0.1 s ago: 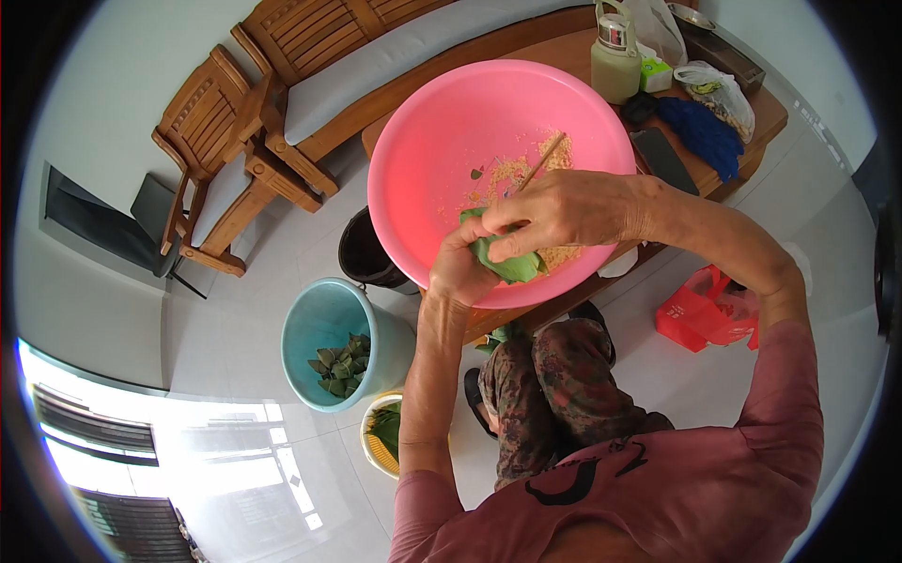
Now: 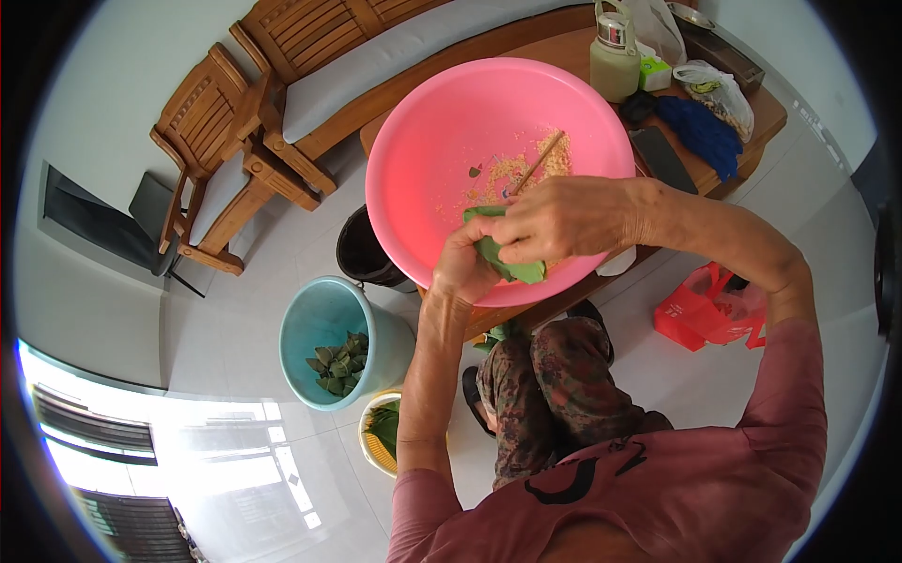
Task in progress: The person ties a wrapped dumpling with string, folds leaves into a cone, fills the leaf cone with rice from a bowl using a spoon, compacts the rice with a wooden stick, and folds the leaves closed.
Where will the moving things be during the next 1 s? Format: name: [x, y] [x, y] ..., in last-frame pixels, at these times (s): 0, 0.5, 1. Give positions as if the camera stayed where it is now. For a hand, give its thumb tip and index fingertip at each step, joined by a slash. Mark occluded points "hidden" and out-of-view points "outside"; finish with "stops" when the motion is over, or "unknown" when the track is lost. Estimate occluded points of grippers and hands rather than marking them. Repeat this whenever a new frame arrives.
green leaf-wrapped rice dumpling: [495, 248] [503, 239] [498, 275]
left hand: [490, 217]/[509, 213] [508, 218]/[531, 215] [520, 263]/[526, 238]
right hand: [531, 245]/[516, 249] [527, 255]/[498, 190] [516, 293]/[499, 229]

